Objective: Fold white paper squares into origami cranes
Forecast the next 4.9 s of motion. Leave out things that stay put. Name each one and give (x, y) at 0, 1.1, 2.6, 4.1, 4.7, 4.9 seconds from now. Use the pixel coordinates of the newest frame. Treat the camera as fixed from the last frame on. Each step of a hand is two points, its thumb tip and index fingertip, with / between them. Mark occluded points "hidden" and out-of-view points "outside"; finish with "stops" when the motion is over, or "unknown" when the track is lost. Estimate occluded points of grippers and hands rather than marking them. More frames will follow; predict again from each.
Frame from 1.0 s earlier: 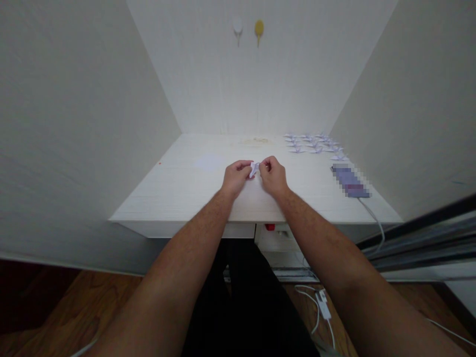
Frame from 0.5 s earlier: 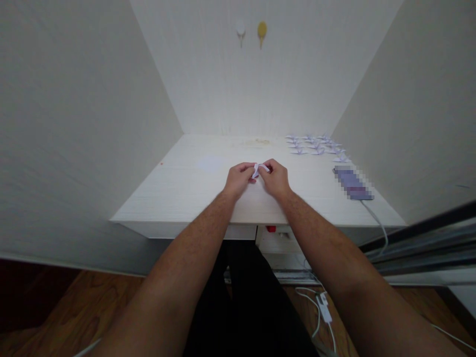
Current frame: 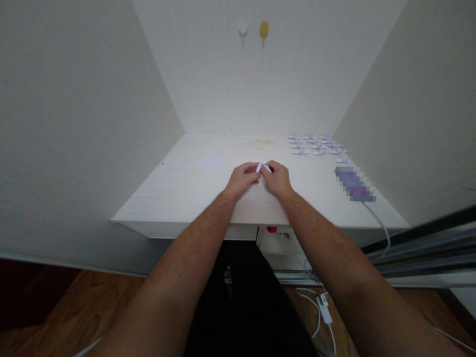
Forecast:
left hand: (262, 175)/(262, 166) (256, 170)/(260, 167) (257, 166)/(259, 168) (251, 167)/(254, 168) (248, 163)/(251, 164) (247, 163)/(252, 163)
right hand: (262, 167)/(262, 172) (260, 168)/(263, 175) (263, 171)/(263, 163) (254, 174)/(254, 173) (259, 172)/(259, 169) (259, 171)/(261, 170)

